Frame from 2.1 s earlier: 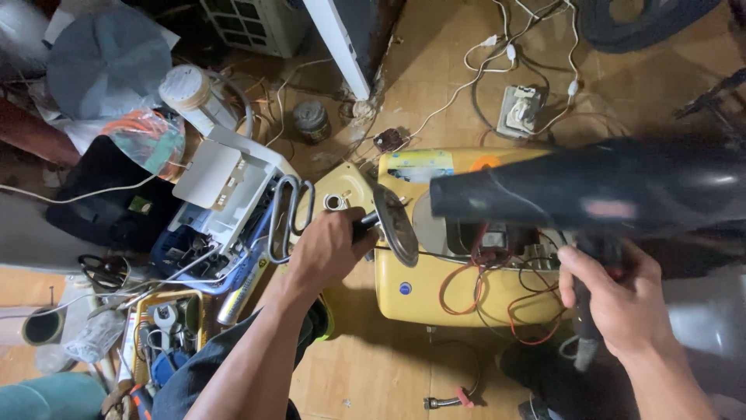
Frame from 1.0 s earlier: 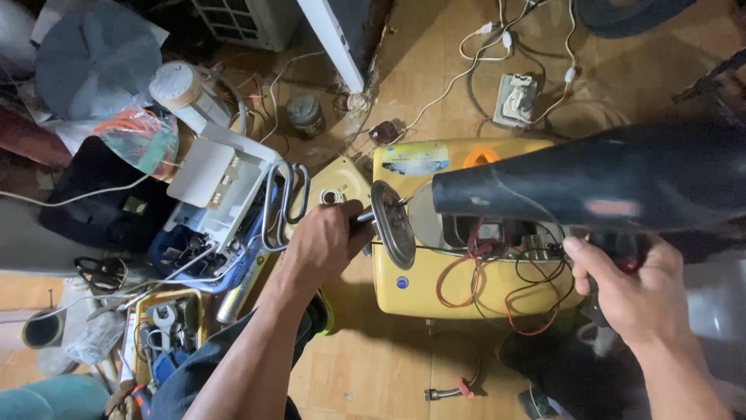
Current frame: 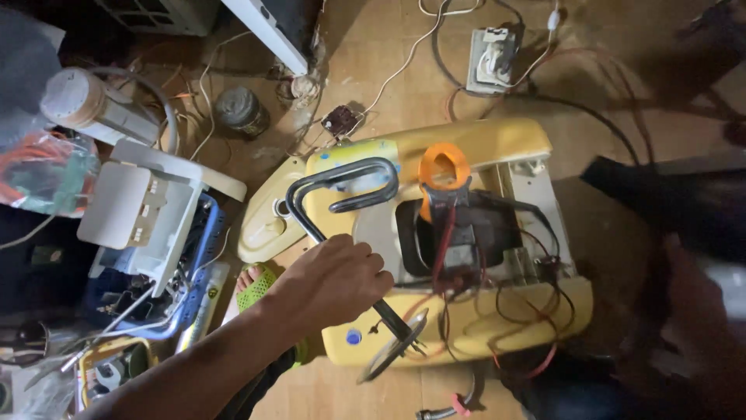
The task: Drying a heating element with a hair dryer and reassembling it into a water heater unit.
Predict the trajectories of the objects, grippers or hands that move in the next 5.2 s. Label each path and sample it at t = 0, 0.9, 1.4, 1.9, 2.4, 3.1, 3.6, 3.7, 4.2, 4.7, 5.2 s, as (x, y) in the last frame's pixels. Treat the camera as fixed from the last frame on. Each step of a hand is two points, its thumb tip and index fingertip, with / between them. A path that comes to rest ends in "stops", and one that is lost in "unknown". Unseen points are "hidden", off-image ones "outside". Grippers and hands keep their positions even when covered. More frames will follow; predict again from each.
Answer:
metal heating element with round flange: (347, 254) (361, 241) (390, 242) stops
black hair dryer: (682, 208) (613, 258) stops
red test probe: (445, 239) (445, 239) (434, 222) (421, 204) (352, 247) (369, 261) stops
black test probe: (511, 204) (511, 204) (537, 216) (625, 205) (490, 399) (423, 374) (427, 371) (429, 369) (433, 371) stops
left hand: (369, 289)/(364, 290) (364, 291)/(401, 275) (440, 255)/(434, 231) (436, 230)/(413, 191) (352, 266)/(356, 229) (368, 280)/(370, 248) stops
right hand: (667, 249)/(660, 246) (605, 288)/(610, 304) (531, 222)/(544, 210) (554, 191)/(568, 176) (463, 367)/(452, 352) (407, 358)/(411, 386) (412, 356)/(413, 381) stops

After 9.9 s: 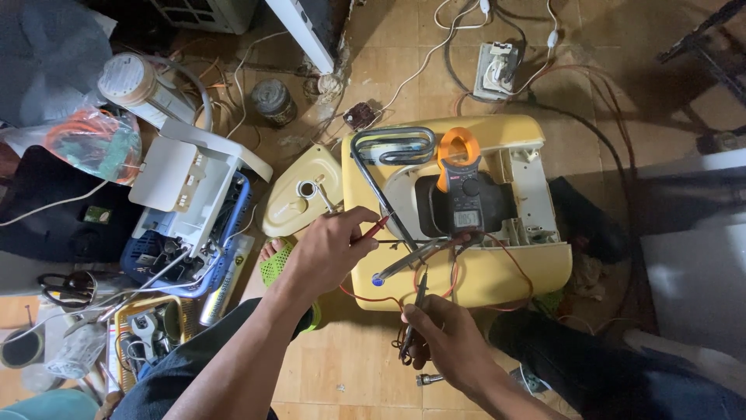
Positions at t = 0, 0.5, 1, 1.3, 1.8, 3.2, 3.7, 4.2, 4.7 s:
red test probe: (373, 230) (370, 227) (362, 214) (363, 214) (363, 214) (373, 229) stops
left hand: (370, 245)/(372, 226) (367, 242)/(371, 220) (363, 230)/(360, 204) (363, 229)/(361, 204) (362, 230)/(361, 205) (371, 244)/(373, 224) stops

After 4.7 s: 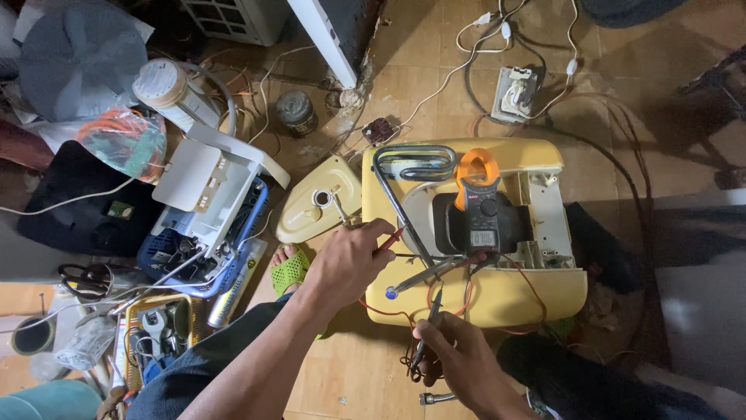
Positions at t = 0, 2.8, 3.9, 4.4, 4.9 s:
metal heating element with round flange: (407, 218) (325, 210) (339, 222) (451, 211) (515, 267)
left hand: (386, 254)/(388, 239) (316, 212)/(322, 215) (335, 228)/(332, 249) (453, 219)/(458, 223) (524, 277)/(529, 284)

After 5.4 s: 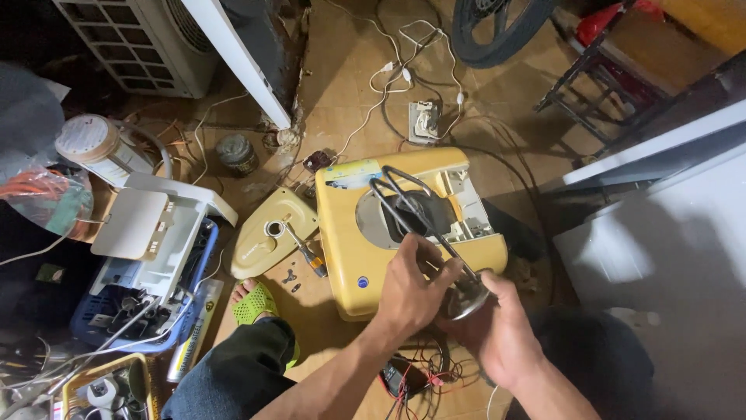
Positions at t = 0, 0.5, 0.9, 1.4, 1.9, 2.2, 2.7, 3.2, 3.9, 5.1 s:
metal heating element with round flange: (429, 239) (423, 242) (420, 243) (417, 251) (417, 250) (418, 252) (414, 243) (400, 228) (396, 235) (399, 238)
left hand: (456, 266)/(433, 262) (438, 271)/(422, 254) (430, 270)/(418, 255) (425, 267)/(416, 262) (425, 254)/(420, 262) (430, 256)/(419, 268) (405, 225)/(405, 248) (396, 224)/(384, 214) (394, 223)/(387, 209) (385, 241)/(381, 233)
right hand: (486, 278)/(453, 274) (468, 274)/(426, 295) (456, 274)/(423, 292) (453, 276)/(418, 288) (457, 267)/(412, 288) (462, 270)/(425, 280) (428, 250)/(426, 267) (418, 236)/(421, 237) (405, 225)/(409, 221) (414, 235)/(415, 223)

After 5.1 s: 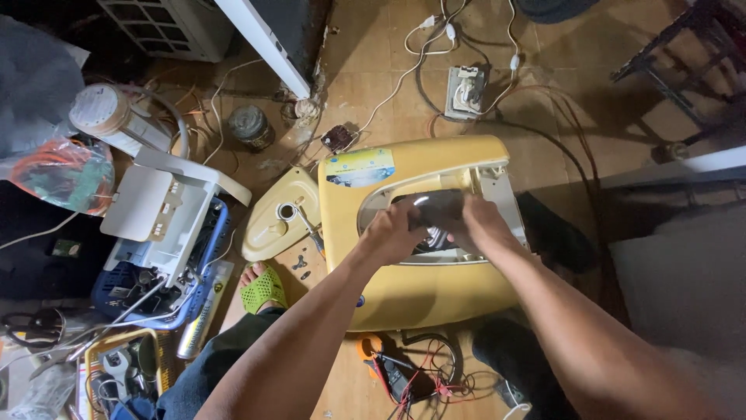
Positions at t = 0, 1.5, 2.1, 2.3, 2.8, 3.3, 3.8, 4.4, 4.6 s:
left hand: (417, 228)/(415, 217) (411, 243)/(406, 234) (412, 243)/(405, 237) (407, 236)/(404, 235) (402, 232)/(404, 237) (404, 226)/(401, 233) (401, 225)/(400, 231) stops
right hand: (451, 224)/(454, 209) (445, 220)/(445, 215) (441, 219)/(442, 206) (437, 221)/(443, 205) (442, 217)/(442, 206) (428, 208)/(437, 203) (433, 249)/(437, 233) (425, 241)/(424, 234) (424, 243)/(423, 232)

